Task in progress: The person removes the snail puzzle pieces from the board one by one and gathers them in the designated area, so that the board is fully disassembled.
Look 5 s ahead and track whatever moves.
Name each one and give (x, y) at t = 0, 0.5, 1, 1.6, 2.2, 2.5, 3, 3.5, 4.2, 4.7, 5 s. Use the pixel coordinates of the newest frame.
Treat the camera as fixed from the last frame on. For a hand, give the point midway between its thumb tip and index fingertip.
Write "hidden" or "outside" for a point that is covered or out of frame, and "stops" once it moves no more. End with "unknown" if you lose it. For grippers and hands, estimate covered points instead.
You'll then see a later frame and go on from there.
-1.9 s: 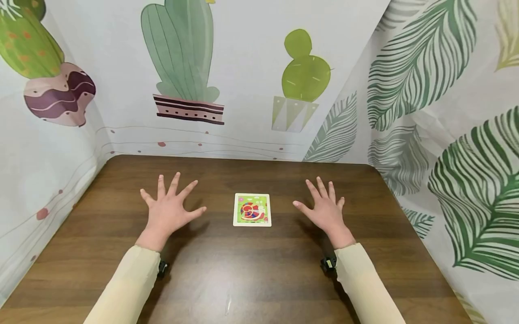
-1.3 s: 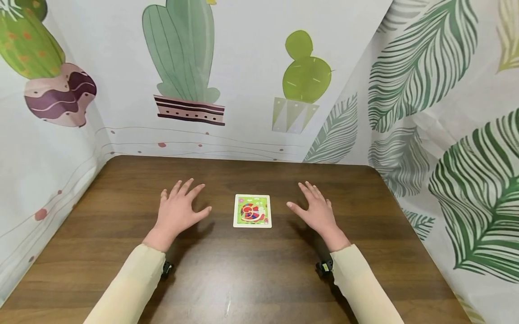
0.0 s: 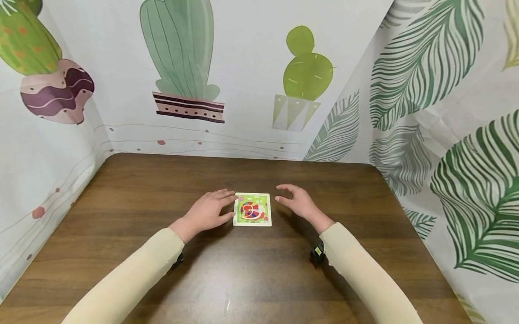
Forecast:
left hand: (236, 206) (246, 212) (253, 215) stops
right hand: (278, 193) (272, 194) (267, 195) (266, 196) (267, 198) (268, 198) (268, 197) (266, 194) stops

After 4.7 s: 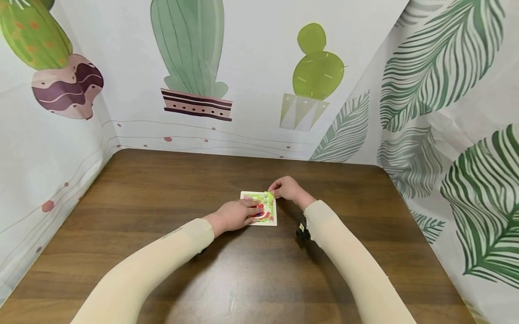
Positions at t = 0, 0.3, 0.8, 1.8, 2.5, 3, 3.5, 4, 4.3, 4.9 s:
green corner puzzle piece: (268, 196) (270, 195) (277, 192) (305, 193) (324, 198) (334, 198) (337, 200) stops
right hand: (271, 193) (272, 191) (279, 188) (309, 189) (328, 194) (337, 195) stops

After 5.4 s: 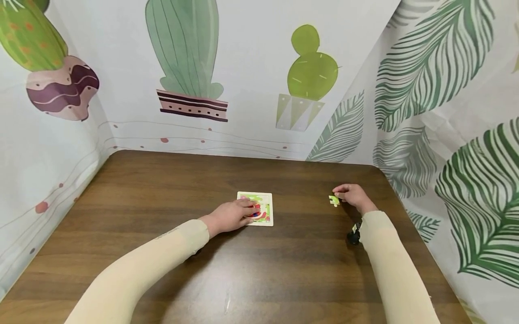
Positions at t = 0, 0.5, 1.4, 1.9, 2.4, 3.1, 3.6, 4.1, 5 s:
right hand: (336, 194) (321, 181) (290, 184) (273, 191) (265, 194) (263, 198) stops

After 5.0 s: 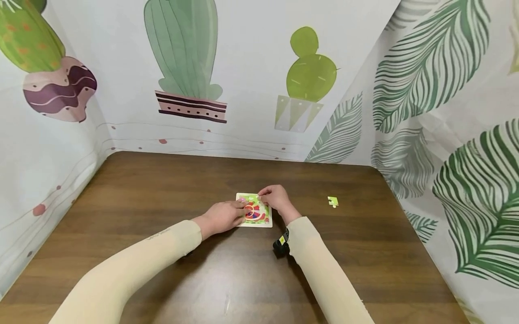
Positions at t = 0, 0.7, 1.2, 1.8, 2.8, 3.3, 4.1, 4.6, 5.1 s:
green edge puzzle piece with red spot: (254, 198) (255, 198) (263, 195) (278, 192) (300, 190) (305, 195) (308, 198) stops
right hand: (260, 197) (262, 196) (269, 193) (284, 190) (305, 189) (311, 194) (314, 197) stops

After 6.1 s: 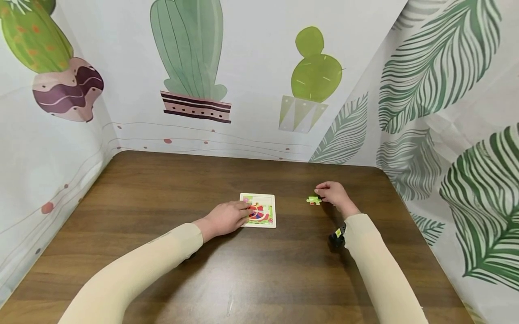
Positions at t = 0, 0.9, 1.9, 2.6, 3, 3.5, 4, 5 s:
right hand: (317, 190) (275, 193) (255, 195) stops

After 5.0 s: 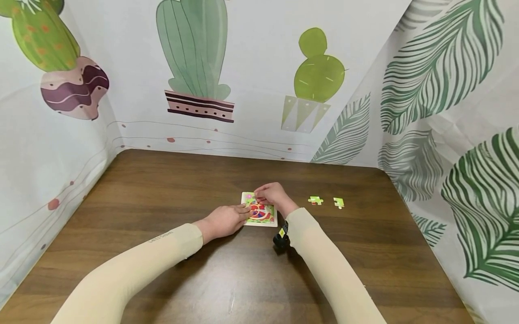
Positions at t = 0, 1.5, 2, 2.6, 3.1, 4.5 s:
green and pink corner puzzle piece: (251, 197) (285, 193) (292, 193) (294, 195) stops
right hand: (255, 193) (289, 189) (297, 189) (298, 192) stops

